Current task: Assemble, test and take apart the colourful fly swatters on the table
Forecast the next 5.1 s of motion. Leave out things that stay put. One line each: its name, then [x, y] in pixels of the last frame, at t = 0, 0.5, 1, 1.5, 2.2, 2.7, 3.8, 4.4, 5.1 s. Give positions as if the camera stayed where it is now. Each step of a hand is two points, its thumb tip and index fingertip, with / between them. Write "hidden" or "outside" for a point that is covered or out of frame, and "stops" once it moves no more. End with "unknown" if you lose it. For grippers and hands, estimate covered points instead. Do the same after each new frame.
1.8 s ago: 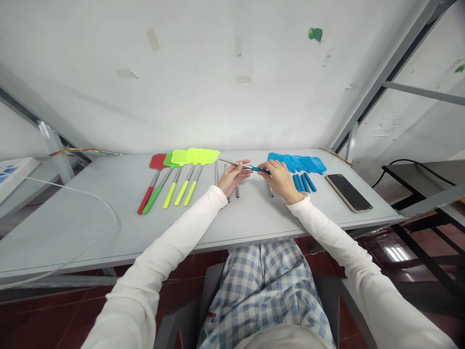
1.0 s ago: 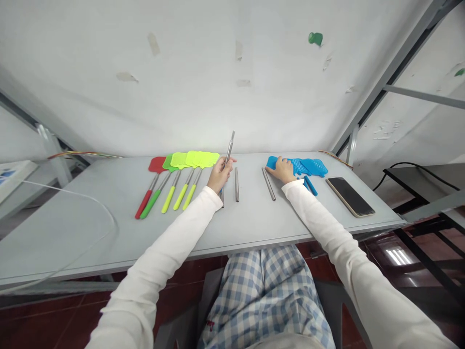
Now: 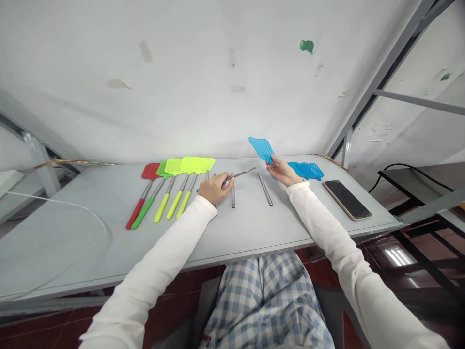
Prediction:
metal telescopic rod: [244, 173] [242, 170] [243, 169] [242, 170] [241, 172] [234, 173] [200, 181] [208, 182] [208, 182]
metal telescopic rod: [208, 174] [208, 174] [208, 174] [208, 174] [208, 174] [208, 174] [219, 185] [236, 182] [241, 178]
metal telescopic rod: [219, 197] [219, 197] [219, 197] [219, 197] [219, 197] [219, 197] [225, 192] [261, 187] [261, 187]
metal telescopic rod: [233, 192] [233, 192] [233, 192] [233, 192] [233, 192] [233, 192] [235, 185] [267, 189] [267, 189]
blue handle grip: [227, 180] [226, 180] [225, 180] [225, 181] hidden hidden hidden [211, 196] [211, 196]
blue fly swatter head: [262, 148] [265, 147] [268, 146] [267, 150] [268, 153] [262, 151] [207, 160] [206, 164] [206, 164]
left hand: [232, 179]/[230, 180] [231, 179]/[229, 179] [231, 178]/[228, 180] [231, 178]/[229, 181] [232, 180]/[231, 182] [228, 179]/[230, 183] [206, 194]/[204, 186] [226, 188]/[227, 184] [240, 188]/[237, 184]
right hand: [269, 155]/[272, 157] [260, 160]/[262, 155] [261, 159]/[263, 155] [260, 161]/[262, 161] [256, 165]/[259, 165] [250, 164]/[250, 164] [230, 196]/[219, 195] [267, 184]/[266, 181] [287, 192]/[295, 184]

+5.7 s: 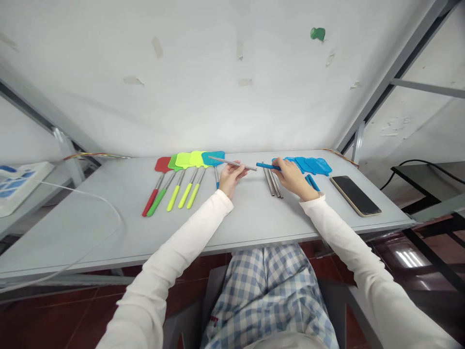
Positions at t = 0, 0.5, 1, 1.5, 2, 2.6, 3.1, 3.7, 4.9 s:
metal telescopic rod: [232, 163] [230, 165] [233, 167] [254, 150] [263, 163] [254, 163] [258, 168] [265, 168] [265, 171]
blue handle grip: [268, 166] [267, 168] [260, 173] [249, 183] [245, 176] [239, 175] [243, 193] [246, 199] [245, 202]
blue fly swatter head: [282, 163] [282, 163] [282, 163] [282, 163] [282, 163] [282, 164] [290, 146] [283, 145] [279, 146]
left hand: [244, 165]/[239, 163] [241, 167]/[236, 163] [250, 169]/[247, 168] [257, 175]/[258, 164] [252, 173]/[253, 168] [245, 174]/[243, 171] [253, 176]/[257, 172] [262, 177]/[265, 177] [262, 179]/[267, 177]
right hand: [273, 169]/[273, 168] [272, 169]/[270, 170] [263, 176]/[263, 176] [270, 158]/[264, 161] [269, 155]/[260, 162] [274, 173]/[283, 165] [303, 138]/[296, 148] [278, 154]/[284, 155] [274, 160]/[281, 160]

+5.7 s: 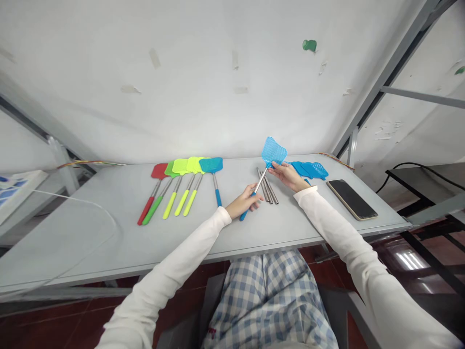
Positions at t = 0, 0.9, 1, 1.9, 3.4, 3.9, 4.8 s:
metal telescopic rod: [261, 180] [224, 186] [224, 186] [219, 179] stops
metal telescopic rod: [263, 186] [263, 186] [263, 186] [255, 183] [242, 172] [241, 174] [259, 164]
blue handle grip: [248, 207] [226, 207] [225, 206] [212, 198] stops
blue handle grip: hidden hidden hidden [301, 188] [278, 180] [267, 179] [245, 180]
blue fly swatter head: [274, 151] [224, 168] [224, 168] [226, 162] stops
blue fly swatter head: [299, 169] [299, 169] [299, 169] [299, 169] [299, 169] [299, 169] [281, 171]
left hand: [261, 196]/[261, 185] [231, 209]/[228, 195] [228, 210]/[229, 197] [262, 186]/[261, 182] [246, 172]/[244, 168] [255, 176]/[251, 173] [253, 175]/[253, 171]
right hand: [271, 163]/[274, 165] [276, 167]/[272, 167] [278, 167]/[272, 168] [269, 183]/[266, 183] [279, 182]/[269, 179] [268, 180]/[261, 177] [274, 175]/[279, 170]

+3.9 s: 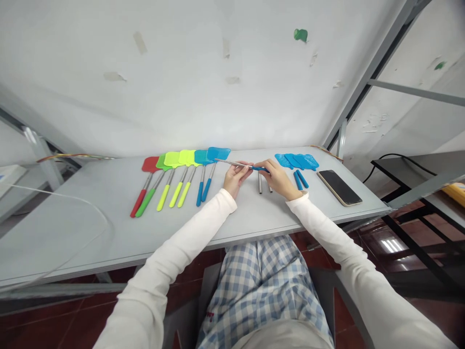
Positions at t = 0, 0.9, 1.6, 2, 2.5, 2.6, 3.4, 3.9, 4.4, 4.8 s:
metal telescopic rod: [234, 164] [252, 155] [258, 163] [254, 160] [253, 161] [252, 161] [252, 162] [253, 164] [254, 167] [253, 172]
blue handle grip: [260, 169] [239, 170] [239, 172] [239, 173] [238, 174] [237, 174] [238, 175] [238, 186] [238, 200] [236, 204]
blue fly swatter head: [283, 160] [274, 162] [280, 143] [272, 138] [273, 138] [275, 138] [272, 136] [273, 138] [267, 138] [265, 144]
left hand: [248, 167]/[245, 164] [246, 166]/[247, 162] [246, 173]/[248, 166] [244, 172]/[246, 167] [242, 172]/[244, 167] [242, 171]/[244, 166] [246, 171]/[248, 170] [249, 173]/[251, 172] [251, 183]/[251, 173] [251, 183]/[254, 176]
right hand: [261, 170]/[254, 167] [268, 167]/[272, 162] [291, 140]/[288, 144] [273, 149]/[277, 150] [270, 151]/[275, 152] [270, 151]/[276, 153] [269, 151]/[268, 155] [270, 152]/[268, 157] [268, 148]/[262, 155] [264, 143]/[261, 142]

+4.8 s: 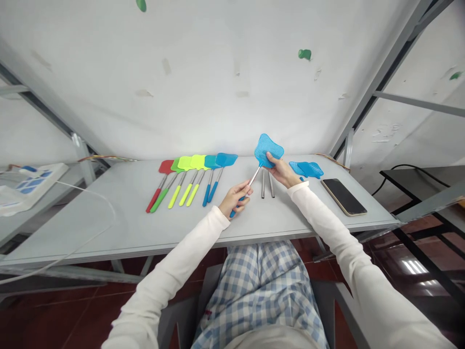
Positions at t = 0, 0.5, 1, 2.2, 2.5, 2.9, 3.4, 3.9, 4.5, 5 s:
metal telescopic rod: [254, 176] [236, 173] [229, 175] stops
metal telescopic rod: [263, 183] [263, 183] [263, 184] [247, 171] [246, 172] [246, 173] [241, 173] [234, 157] [255, 169] [254, 164]
blue handle grip: [238, 206] [225, 199] hidden [227, 188] stops
blue handle grip: hidden [301, 186] [301, 186] [283, 186] [277, 178] [276, 178] [264, 175] [242, 186] [227, 171] [222, 175]
blue fly swatter head: [268, 151] [243, 151] [230, 160] stops
blue fly swatter head: [299, 169] [299, 169] [299, 169] [299, 169] [299, 169] [299, 169] [299, 169] [299, 168] [311, 141] [279, 150]
left hand: [253, 187]/[256, 180] [236, 184]/[236, 174] [236, 189]/[236, 178] [253, 171]/[251, 172] [250, 170]/[249, 172] [248, 170]/[246, 171] [252, 172]/[253, 172] [241, 164]/[242, 171] [248, 173]/[249, 169] [245, 172]/[245, 167]
right hand: [267, 150]/[266, 149] [261, 166]/[263, 169] [264, 181]/[265, 184] [289, 189]/[283, 184] [284, 181]/[276, 178] [282, 180]/[274, 177] [273, 176]/[264, 174] [297, 166]/[307, 162] [324, 138]/[321, 140] [280, 157]/[283, 157]

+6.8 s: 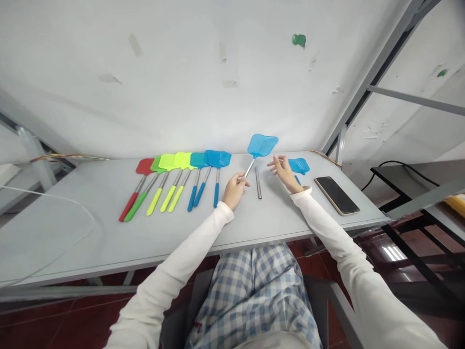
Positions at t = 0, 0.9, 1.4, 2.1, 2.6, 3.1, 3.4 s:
metal telescopic rod: [249, 168] [233, 173] [233, 173] [233, 173] [233, 173] [233, 173] hidden
metal telescopic rod: [258, 183] [242, 171] [235, 172] [229, 173] [216, 166] [232, 152] [248, 171]
blue handle grip: [239, 184] [236, 190] [235, 193] stops
blue handle grip: [299, 181] [299, 181] [288, 182] [257, 173] [248, 175] [223, 168] hidden
blue fly swatter head: [262, 145] [232, 158] stops
blue fly swatter head: [299, 166] [299, 166] [299, 166] [299, 166] [296, 166] [283, 158] [269, 152]
left hand: [245, 179]/[247, 175] [249, 169]/[251, 172] [239, 165]/[241, 170] [240, 168]/[242, 168] [226, 160]/[234, 166] [237, 162]/[237, 159] [243, 175]/[245, 169]
right hand: [273, 157]/[273, 160] [249, 179]/[249, 175] [290, 182]/[290, 179] [260, 172]/[258, 172] [281, 157]/[284, 156] [286, 158]/[287, 161] [280, 155]/[278, 162]

